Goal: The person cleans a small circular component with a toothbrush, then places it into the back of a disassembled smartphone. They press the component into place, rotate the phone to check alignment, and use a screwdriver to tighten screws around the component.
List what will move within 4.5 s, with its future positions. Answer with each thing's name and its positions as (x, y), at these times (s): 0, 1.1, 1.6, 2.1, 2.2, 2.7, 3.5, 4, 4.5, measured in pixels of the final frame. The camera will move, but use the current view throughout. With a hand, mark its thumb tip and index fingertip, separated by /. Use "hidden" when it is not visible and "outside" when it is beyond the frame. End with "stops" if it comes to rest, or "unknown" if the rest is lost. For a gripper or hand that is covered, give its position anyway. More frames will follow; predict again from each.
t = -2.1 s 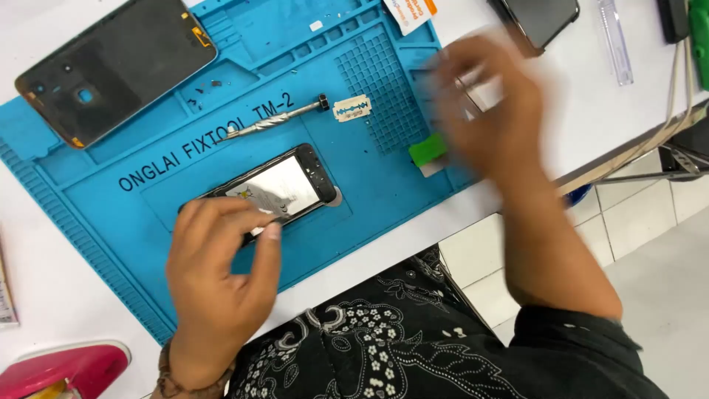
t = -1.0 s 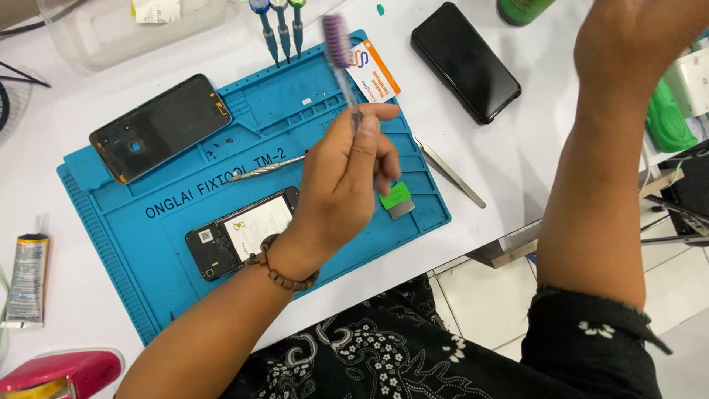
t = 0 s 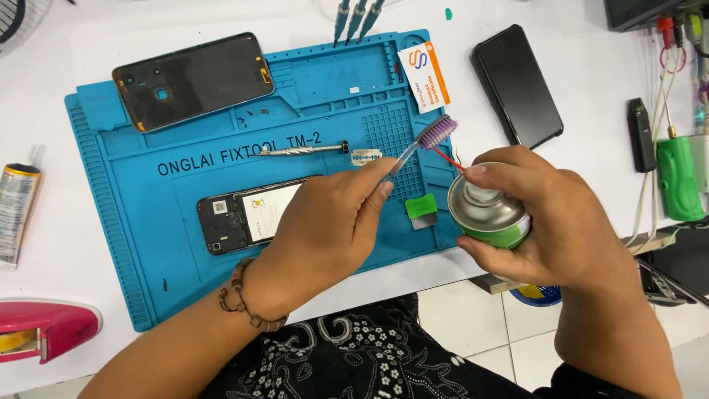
purple toothbrush with clear handle: (405, 156) (377, 164) (385, 188) (389, 192) (397, 190) (470, 173) (441, 182) (446, 168) (404, 206)
green spray can: (491, 211) hidden (537, 109) stops
small round phone component: hidden (357, 232) (357, 232) (357, 232) (357, 232) (360, 235) (367, 240) (361, 232) (314, 193)
left hand: (389, 191)/(401, 162) (365, 193)/(380, 183) (388, 213)/(393, 200) (394, 219)/(395, 204) (403, 217)/(405, 206) (348, 226)/(359, 222) (374, 245)/(364, 240) (358, 239)/(358, 219) (309, 202)/(310, 190)

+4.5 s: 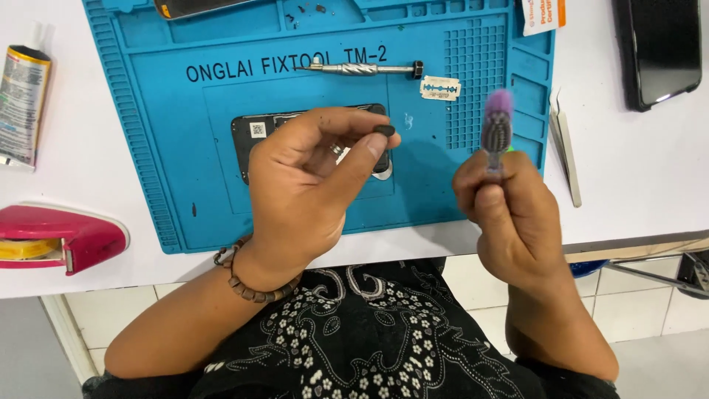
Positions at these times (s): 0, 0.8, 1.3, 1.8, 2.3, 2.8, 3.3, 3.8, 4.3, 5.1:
purple toothbrush with clear handle: (495, 161) (473, 168) (490, 168) (487, 166) (485, 162) (500, 162) (481, 159) (474, 158) (471, 158) (459, 154)
small round phone component: (384, 130) hidden hidden hidden hidden (453, 113) (452, 112) (451, 112) (452, 117) (455, 126)
left hand: (379, 141)/(380, 124) (440, 157)/(451, 144) (459, 139)/(476, 130) (462, 139)/(475, 130) (459, 138)/(470, 123) (440, 124)/(447, 109) (440, 131)/(448, 116) (435, 130)/(446, 111) (441, 130)/(451, 110) (442, 139)/(452, 120)
right hand: (491, 192)/(470, 193) (489, 182)/(473, 196) (508, 179)/(488, 195) (506, 178)/(491, 200) (505, 174)/(490, 197) (518, 174)/(494, 195) (501, 172)/(488, 193) (493, 168)/(479, 190) (489, 171)/(474, 191) (480, 170)/(460, 186)

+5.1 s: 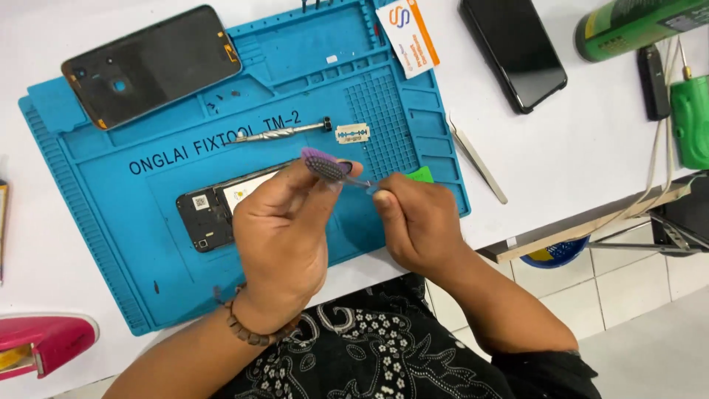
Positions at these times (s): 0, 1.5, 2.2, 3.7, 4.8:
purple toothbrush with clear handle: (368, 185) (358, 185) (355, 189) (363, 180) (352, 186)
small round phone component: (345, 166) hidden (303, 157) (298, 158) hidden
left hand: (335, 179)/(340, 162) (318, 175)/(320, 156) (290, 170)/(294, 151) (284, 171)/(284, 149) (290, 176)/(295, 167)
right hand: (383, 194)/(381, 211) (378, 194)/(383, 217) (373, 198)/(377, 217) (377, 192)/(383, 218) (364, 197)/(370, 222)

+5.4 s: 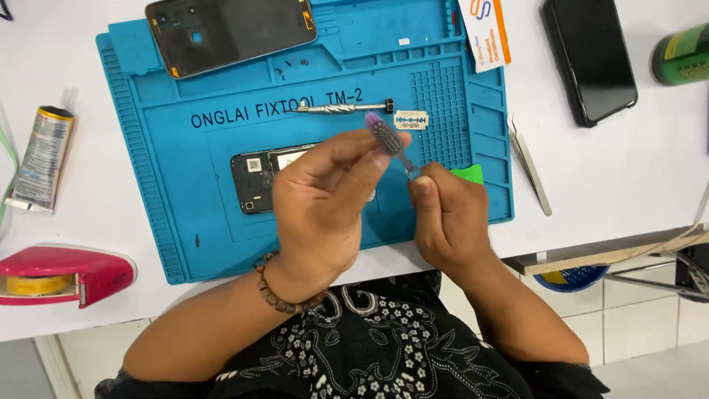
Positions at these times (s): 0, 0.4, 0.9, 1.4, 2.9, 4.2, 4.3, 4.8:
purple toothbrush with clear handle: (409, 167) (410, 175) (403, 173) (405, 173) (427, 150) (387, 113) (387, 113) (422, 117)
small round phone component: hidden hidden hidden hidden (340, 137) (349, 182) (367, 176) (329, 169)
left hand: (384, 156)/(390, 142) (360, 143)/(367, 129) (354, 144)/(362, 132) (367, 147)/(376, 136) (330, 145)/(334, 133) (329, 189)/(308, 135) (329, 194)/(327, 158) (322, 178)/(326, 171)
right hand: (424, 179)/(418, 209) (426, 188)/(420, 215) (419, 186)/(415, 213) (421, 185)/(418, 213) (443, 161)/(441, 192) (370, 176)/(372, 167) (373, 172)/(376, 162) (434, 119)/(435, 96)

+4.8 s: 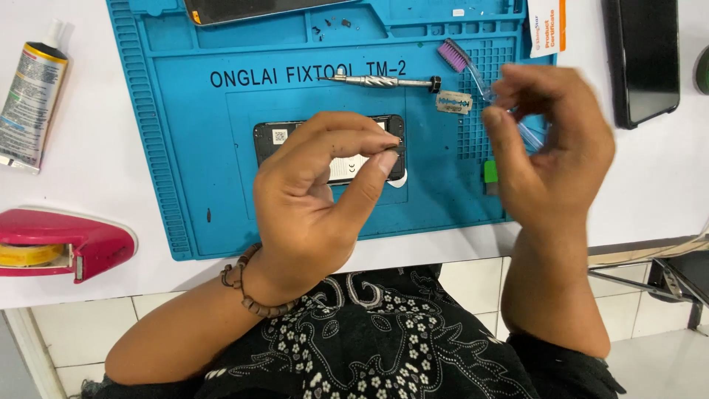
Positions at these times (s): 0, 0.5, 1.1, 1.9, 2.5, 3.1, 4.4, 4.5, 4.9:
purple toothbrush with clear handle: (491, 98) (573, 84) (481, 138) (496, 120) (505, 82) (513, 85) stops
small round phone component: (395, 147) (393, 130) (400, 134) (386, 133) (371, 129) (387, 153) (315, 163) (308, 162) (300, 156)
left hand: (386, 157)/(391, 149) (391, 138)/(389, 129) (402, 150)/(403, 141) (381, 147)/(379, 138) (359, 144)/(356, 127) (376, 164)/(376, 156) (301, 167)/(305, 169) (294, 169)/(298, 174) (249, 161)/(245, 152)
right hand: (498, 102)/(507, 75) (575, 108)/(583, 102) (492, 143)/(490, 148) (508, 118)/(502, 136) (518, 84)/(529, 66) (401, 147)/(405, 156) (324, 166)/(329, 164) (321, 162)/(325, 167) (312, 152)/(315, 162)

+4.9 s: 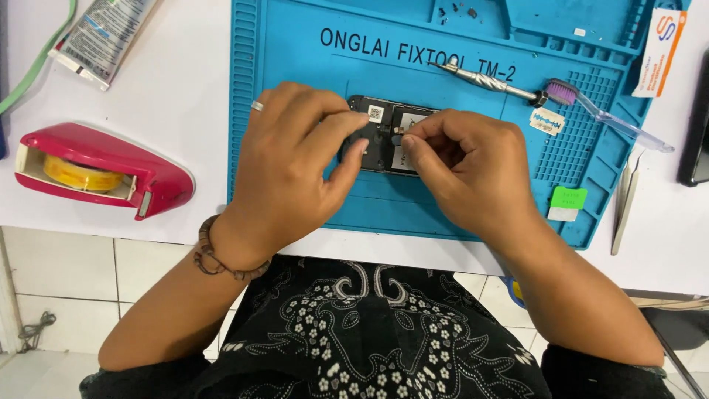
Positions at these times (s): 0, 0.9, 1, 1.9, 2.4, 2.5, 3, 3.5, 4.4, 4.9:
small round phone component: (397, 140) (385, 133) (378, 132) (376, 126) hidden hidden hidden hidden (366, 128) (376, 140)
left hand: (364, 134)/(361, 123) (364, 127)/(362, 145) (364, 131)/(364, 143) (374, 135)/(369, 132) (365, 126)/(360, 135) (362, 127)/(359, 136) (355, 127)/(350, 148) (349, 127)/(357, 141) (371, 136)/(352, 149) (370, 125)/(369, 84)
right hand: (411, 139)/(410, 149) (396, 139)/(401, 153) (396, 140)/(403, 154) (400, 126)/(390, 123) (398, 124)/(386, 126) (394, 124)/(384, 126) (390, 133)/(382, 125) (401, 124)/(387, 123) (404, 123)/(396, 118) (401, 179)/(426, 99)

